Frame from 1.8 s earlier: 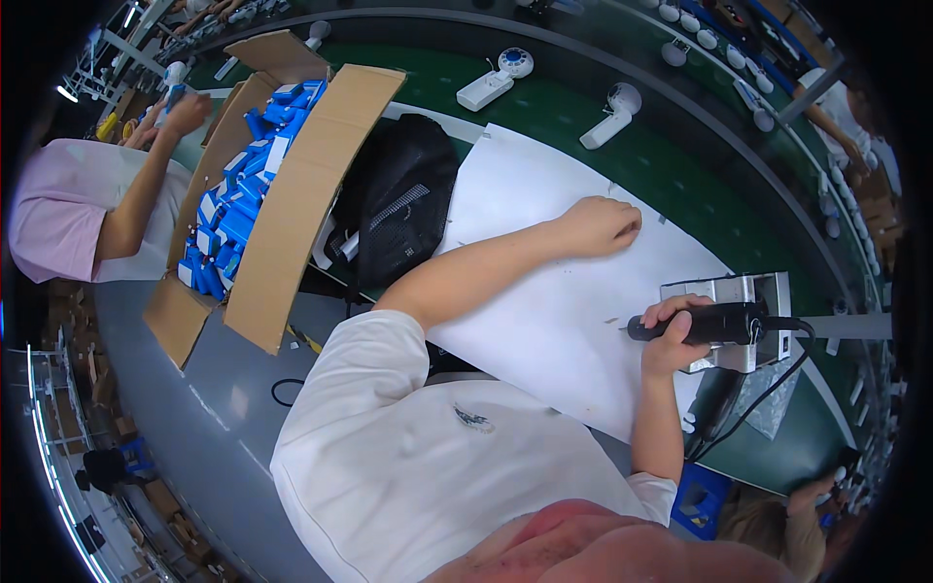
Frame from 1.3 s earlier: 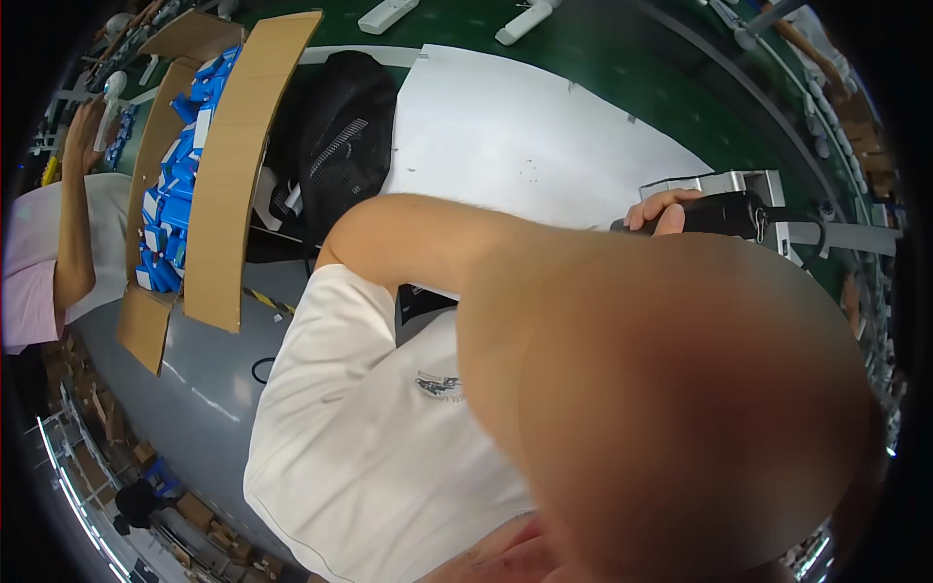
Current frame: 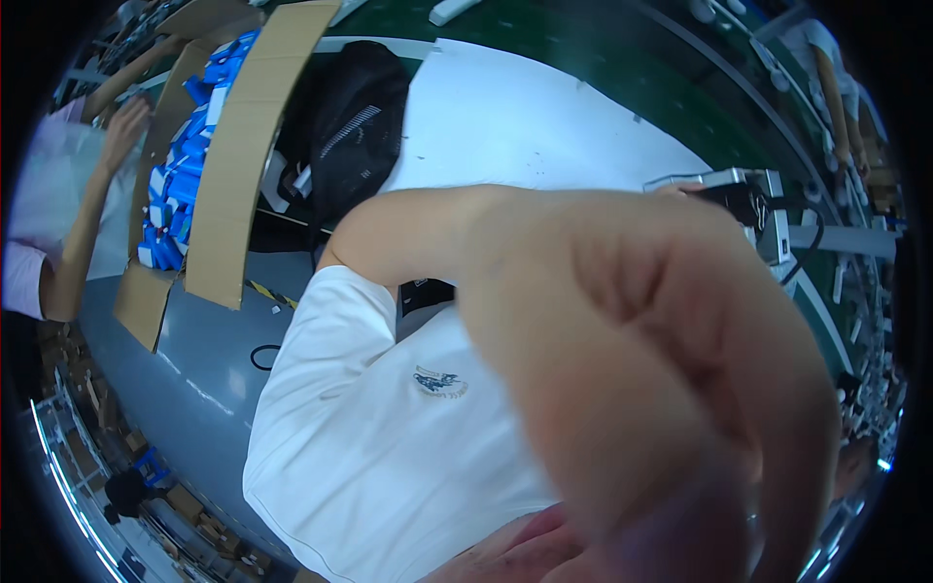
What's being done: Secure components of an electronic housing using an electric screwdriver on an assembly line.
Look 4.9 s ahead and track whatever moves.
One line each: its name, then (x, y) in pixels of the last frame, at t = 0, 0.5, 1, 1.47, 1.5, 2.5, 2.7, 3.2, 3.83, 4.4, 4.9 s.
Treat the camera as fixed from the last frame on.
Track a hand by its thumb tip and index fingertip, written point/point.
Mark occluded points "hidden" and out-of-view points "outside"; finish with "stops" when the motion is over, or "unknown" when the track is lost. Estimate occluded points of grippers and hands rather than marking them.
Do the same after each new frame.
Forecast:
black electric screwdriver: (722, 203) (706, 218) (691, 232) (697, 218) (696, 218) (693, 212) (696, 218) (699, 220) (695, 241) (682, 231) (694, 234)
white handheld fan housing: hidden hidden hidden (779, 171) (779, 171) (779, 171) (779, 171) (779, 171) (741, 127) (621, 68) (607, 175)
left hand: (726, 392)/(705, 426) (490, 19)/outside unknown
right hand: (673, 194)/(683, 182) (672, 184)/(684, 180) (665, 215)/(675, 208) (679, 207)/(685, 201) (680, 205)/(685, 198) (676, 198)/(683, 193) (675, 201)/(680, 194) (678, 204)/(682, 195) (659, 226)/(677, 210) (646, 219)/(669, 204) (663, 223)/(680, 211)

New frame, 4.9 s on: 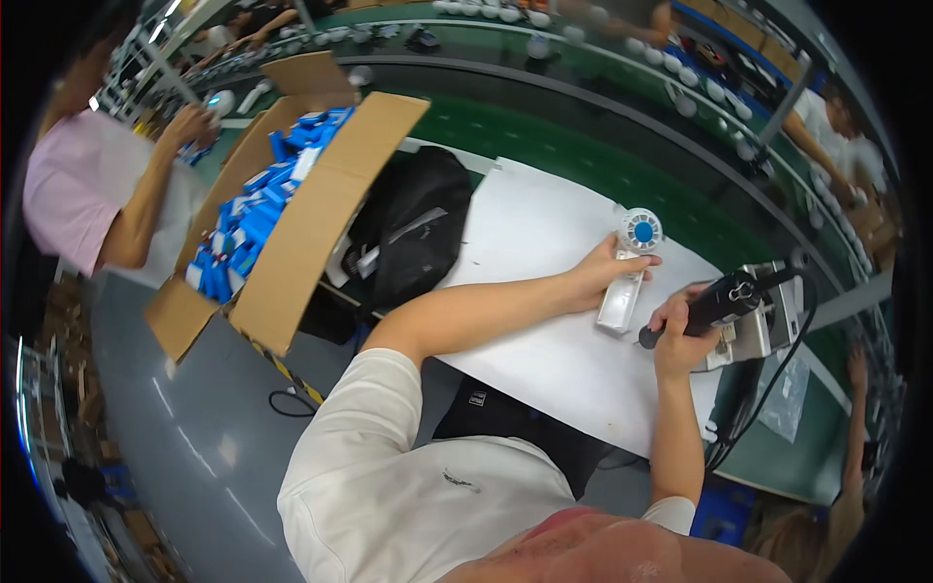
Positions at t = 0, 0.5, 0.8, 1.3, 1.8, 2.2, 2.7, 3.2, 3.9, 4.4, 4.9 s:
black electric screwdriver: (707, 309) (799, 339) (773, 319) (732, 326) (726, 316) (738, 328) (828, 384) (801, 385) (749, 329) (711, 297) (709, 298)
white handheld fan housing: (628, 270) (653, 291) (650, 289) (648, 281) (649, 276) (655, 274) (670, 281) (661, 226) (504, 108) stops
left hand: (648, 260)/(643, 240) (644, 283)/(649, 294) (643, 281)/(652, 295) (645, 281)/(651, 295) (646, 283)/(652, 295) (647, 283)/(653, 298) (645, 283)/(651, 301) (639, 219)/(635, 206) (638, 234)/(643, 229) (642, 285)/(644, 281) unknown
right hand: (680, 303)/(693, 292) (807, 326)/(804, 302) (779, 308)/(768, 281) (738, 320)/(731, 299) (735, 314)/(722, 292) (750, 337)/(737, 298) (856, 396)/(846, 347) (821, 428)/(818, 373) (756, 320)/(747, 302) (700, 276)/(694, 280) (691, 282)/(689, 282)

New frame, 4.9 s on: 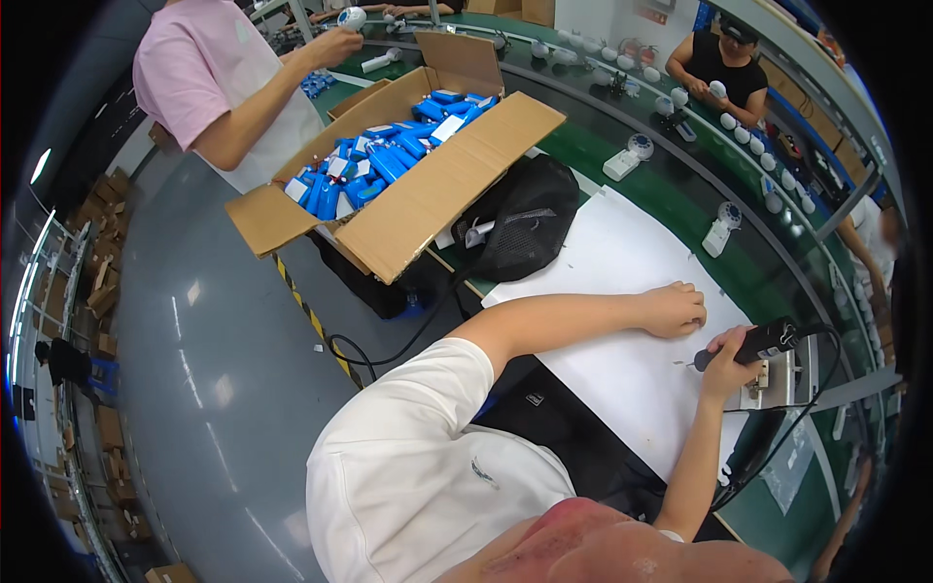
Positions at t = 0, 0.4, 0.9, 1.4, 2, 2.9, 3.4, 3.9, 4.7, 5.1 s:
black electric screwdriver: (751, 345) (748, 348) (750, 361) (804, 407) (801, 411) (803, 411) (797, 422) stops
right hand: (740, 329)/(738, 329) (736, 331)/(741, 330) (730, 341)/(740, 337) (814, 408)/(813, 380) (811, 414)/(806, 389) (810, 411)/(807, 390) (801, 423)/(802, 403) stops

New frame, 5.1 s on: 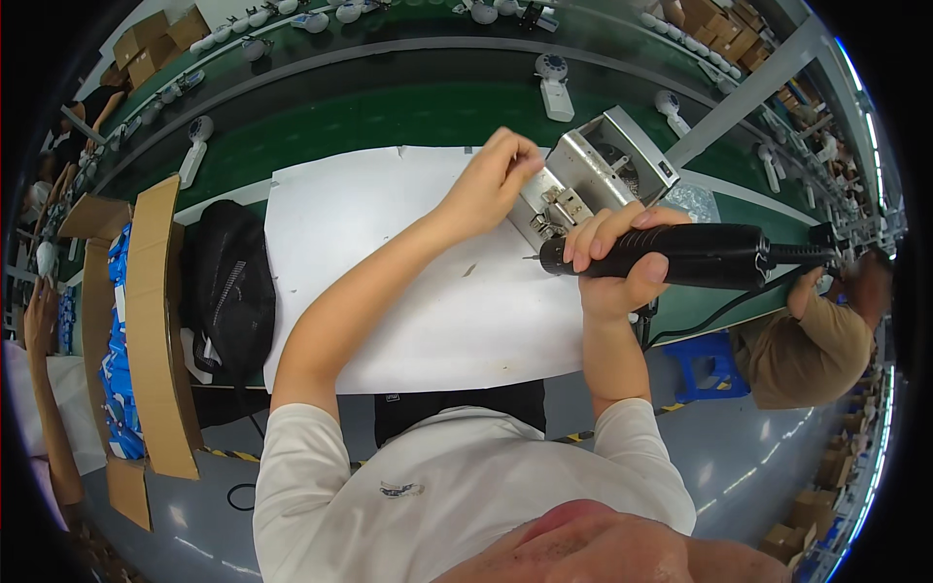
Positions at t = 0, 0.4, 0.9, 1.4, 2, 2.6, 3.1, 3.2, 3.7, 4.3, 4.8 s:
black electric screwdriver: (660, 254) (664, 255) (584, 216) (557, 213) (562, 214) (555, 216) (561, 206) (556, 204) (552, 209) (537, 215) (552, 217)
left hand: (545, 166)/(543, 165) (589, 101)/(593, 96) (577, 443)/(565, 437) (525, 460)/(506, 457) (488, 452)/(501, 424) (454, 497)/(486, 488) (353, 189)/(342, 184) (316, 201)/(294, 186) (320, 199)/(293, 175) (512, 152)/(516, 139) (496, 168)/(496, 157)
right hand: (659, 259)/(646, 219) (661, 264)/(649, 220) (548, 215)/(556, 196) (502, 226)/(521, 206) (514, 223)/(528, 204) (517, 219)/(530, 202) (519, 211)/(528, 198) (514, 209)/(524, 196) (504, 220)/(517, 202) (480, 239)/(499, 207) (498, 235)/(508, 207)

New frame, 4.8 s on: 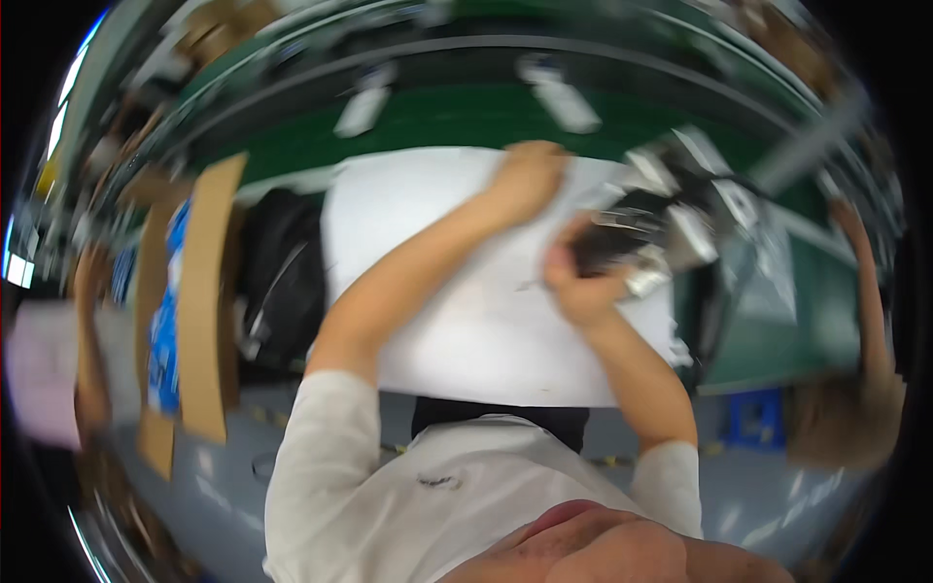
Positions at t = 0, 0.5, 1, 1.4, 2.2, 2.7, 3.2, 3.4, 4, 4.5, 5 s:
black electric screwdriver: (612, 240) (610, 235) (616, 234) (624, 227) (624, 233) (640, 253) (689, 267) (685, 248) (606, 270) (592, 259) (588, 262)
left hand: (562, 178)/(564, 166) (555, 196)/(547, 159) (557, 193)/(547, 158) (538, 177)/(532, 153) (536, 173)/(540, 161) (505, 219)/(524, 239) (516, 227)/(570, 260) (521, 232)/(572, 268) stops
right hand: (553, 253)/(567, 225) (578, 219)/(583, 211) (594, 217)/(594, 208) (592, 219)/(597, 209) (602, 239)/(604, 215) (711, 290)/(639, 207) (770, 345)/(708, 217) (781, 314)/(708, 209) (666, 336)/(606, 226) (635, 287)/(588, 218) (630, 297)/(585, 224)

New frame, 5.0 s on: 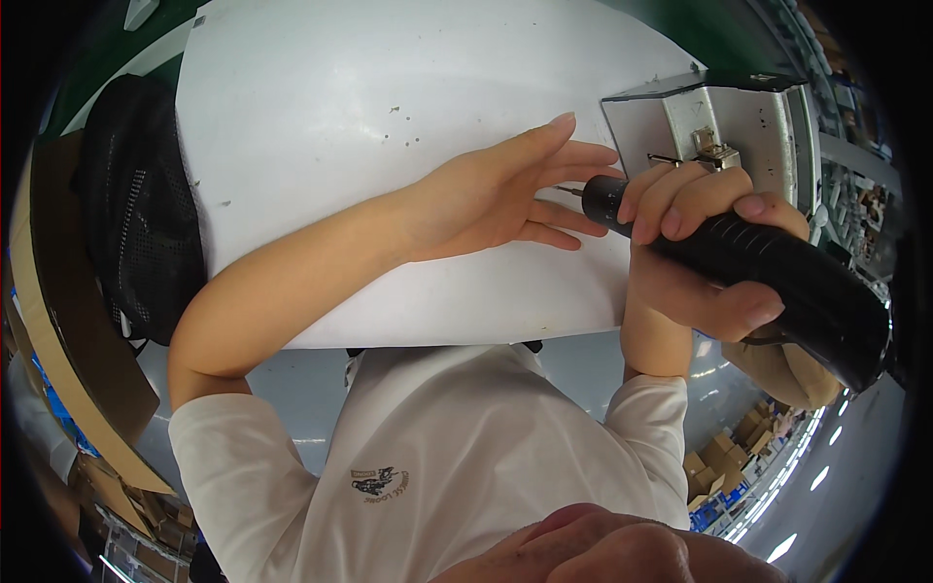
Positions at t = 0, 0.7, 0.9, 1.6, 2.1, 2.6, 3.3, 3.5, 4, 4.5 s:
black electric screwdriver: (736, 259) (814, 398) (784, 401) (714, 213) (714, 214) (720, 230) (723, 252) (723, 259) (720, 266) (733, 272)
left hand: (570, 112)/(609, 172) (568, 177)/(561, 210) (784, 114)/(792, 128) outside (481, 16)/outside (487, 19)/outside (485, 22)/(489, 1) (484, 25)/(489, 3) (484, 22)/(488, 1) (492, 27)/(501, 9)
right hand: (773, 347)/(764, 209) (793, 458)/(829, 364) (735, 446)/(782, 355) (667, 195)/(676, 161) (709, 188)/(698, 161) (727, 212)/(713, 171) unknown

